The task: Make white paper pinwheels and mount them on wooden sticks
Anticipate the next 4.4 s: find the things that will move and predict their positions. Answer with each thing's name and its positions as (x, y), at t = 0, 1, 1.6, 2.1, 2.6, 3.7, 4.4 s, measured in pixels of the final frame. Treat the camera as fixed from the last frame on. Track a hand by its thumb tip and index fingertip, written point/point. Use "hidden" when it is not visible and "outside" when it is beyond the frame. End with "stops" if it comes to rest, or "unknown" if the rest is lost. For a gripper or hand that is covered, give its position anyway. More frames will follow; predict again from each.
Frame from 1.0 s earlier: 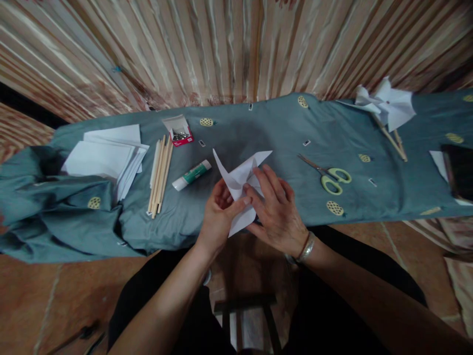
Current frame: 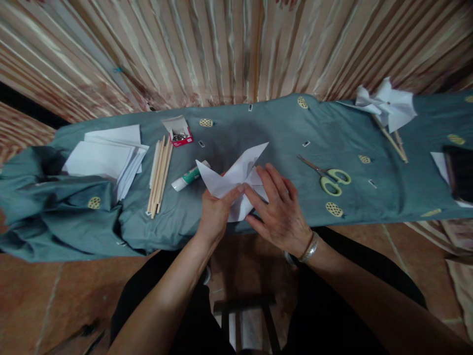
white paper pinwheel: (241, 185) (238, 184) (257, 190) (256, 191) (251, 186) (117, 169) (105, 174)
left hand: (247, 186)/(240, 177) (243, 184)/(236, 178) (257, 192)/(250, 182) (259, 192)/(250, 179) (254, 187)/(249, 177) (116, 171)/(108, 165) (102, 175)/(97, 167)
right hand: (248, 214)/(244, 188) (241, 226)/(241, 188) (265, 189)/(260, 189) (255, 191)/(259, 197) (250, 192)/(253, 192) (180, 137)/(176, 141) (178, 137)/(180, 134)

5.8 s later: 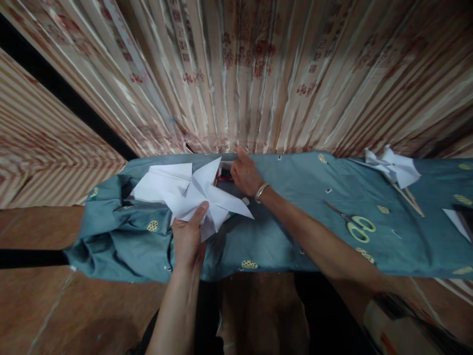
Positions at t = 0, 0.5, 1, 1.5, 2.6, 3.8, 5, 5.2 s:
white paper pinwheel: (206, 200) (212, 199) (207, 200) (205, 200) (268, 202) (266, 200) (286, 210) (286, 211)
small metal thumbtack: hidden hidden hidden hidden (298, 211) (296, 221) (289, 215) (290, 215)
left hand: (210, 201)/(199, 193) (216, 200)/(205, 192) (211, 200)/(201, 192) (210, 201)/(199, 191) (271, 204)/(264, 200) (268, 200)/(260, 197) (287, 210)/(281, 207) (288, 213)/(281, 208)
right hand: (234, 171)/(230, 172) (244, 176)/(239, 175) (227, 173)/(225, 172) (225, 171)/(223, 172) (297, 216)/(295, 219) (299, 220)/(294, 223) (293, 219)/(293, 221) (292, 219)/(292, 221)

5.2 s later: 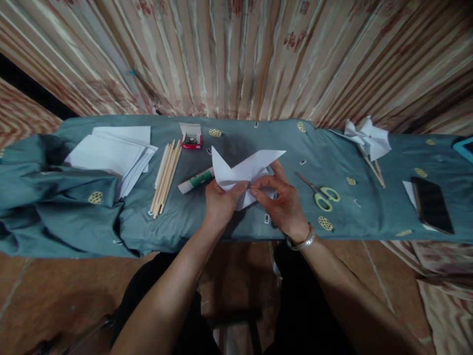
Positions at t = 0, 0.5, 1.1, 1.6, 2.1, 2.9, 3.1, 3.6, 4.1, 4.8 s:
white paper pinwheel: (247, 180) (246, 181) (247, 182) (247, 183) (247, 184) (248, 184) (246, 185) (247, 185) (252, 188) (252, 190)
small metal thumbtack: (250, 184) (249, 185) (250, 186) (250, 187) (250, 188) (253, 187) (251, 188) (250, 188) (254, 191) (254, 193)
left hand: (249, 182)/(243, 178) (248, 182)/(243, 178) (250, 183)/(245, 178) (250, 184)/(244, 178) (249, 185)/(244, 178) (252, 187)/(243, 173) (253, 187)/(243, 174) (252, 187)/(243, 177) (255, 191)/(247, 182) (254, 194)/(246, 186)
right hand: (252, 189)/(252, 191) (252, 189)/(252, 192) (253, 190)/(253, 193) (252, 189)/(253, 193) (252, 190)/(253, 193) (253, 189)/(254, 192) (252, 190)/(254, 193) (252, 191)/(261, 184) (255, 194)/(255, 188) (255, 195)/(253, 190)

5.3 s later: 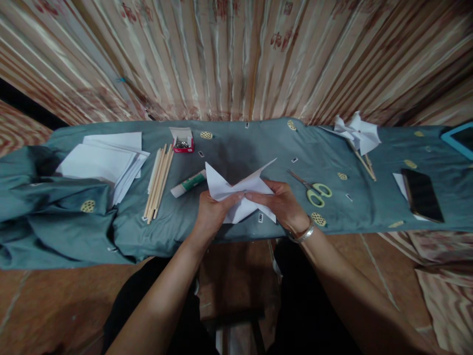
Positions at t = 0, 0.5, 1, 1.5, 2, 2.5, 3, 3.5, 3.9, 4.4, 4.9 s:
right hand: (245, 196)/(245, 190) (245, 196)/(243, 190) (245, 197)/(243, 191) (244, 200)/(243, 191) (244, 200)/(244, 192) (245, 201)/(243, 193) (244, 197)/(243, 191) (244, 198)/(243, 191) (244, 199)/(243, 191) (249, 198)/(246, 193) (254, 204)/(250, 194)

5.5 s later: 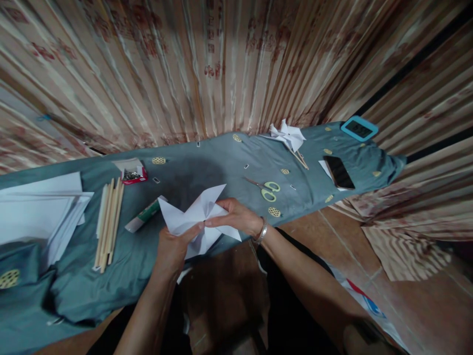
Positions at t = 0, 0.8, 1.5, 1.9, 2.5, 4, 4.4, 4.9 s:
white paper pinwheel: (202, 222) (208, 219) (216, 220) (215, 215) (214, 211) (195, 216) (201, 211) (203, 212)
small metal thumbtack: (204, 223) (210, 220) (217, 221) (216, 215) (214, 211) (196, 217) (202, 210) (205, 210)
left hand: (205, 222)/(197, 216) (211, 221)/(201, 215) (219, 223)/(211, 216) (218, 223)/(209, 214) (215, 222)/(213, 216) (195, 217)/(195, 215) (134, 214)/(141, 209) (110, 229)/(111, 227)
right hand: (204, 227)/(208, 221) (210, 230)/(212, 220) (215, 224)/(216, 220) (216, 217)/(216, 214) (214, 214)/(215, 211) (193, 219)/(197, 217) (201, 212)/(203, 210) (204, 213)/(206, 209)

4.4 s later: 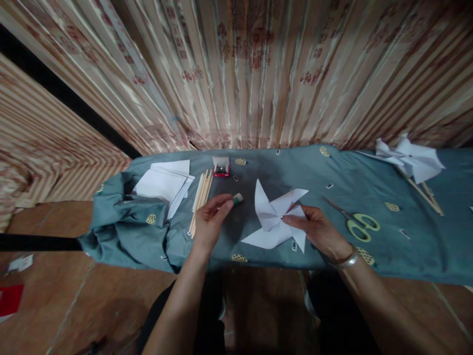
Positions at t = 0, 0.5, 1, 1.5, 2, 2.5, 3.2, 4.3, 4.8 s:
white paper pinwheel: (280, 218) (283, 220) (282, 222) (285, 222) (294, 241) (316, 225) (309, 251) (324, 246) (322, 249)
small metal thumbtack: (282, 218) (285, 219) (284, 222) (287, 222) (296, 244) (319, 227) hidden hidden hidden
wooden stick: hidden hidden (205, 194) (204, 188) (272, 205) (280, 230) (286, 226) (295, 228) (292, 228)
left hand: (229, 202)/(230, 199) (203, 205)/(202, 203) (202, 205)/(201, 202) (198, 204)/(199, 202) (261, 224)/(256, 222) (275, 235)/(272, 237) (284, 229)/(283, 233) (290, 234)/(286, 240) (287, 235)/(283, 234)
right hand: (282, 219)/(280, 217) (286, 222)/(284, 218) (285, 225)/(282, 221) (289, 224)/(284, 220) (298, 245)/(294, 247) (323, 228)/(314, 226) (321, 251)/(306, 240) (326, 248)/(320, 226) (326, 250)/(317, 231)

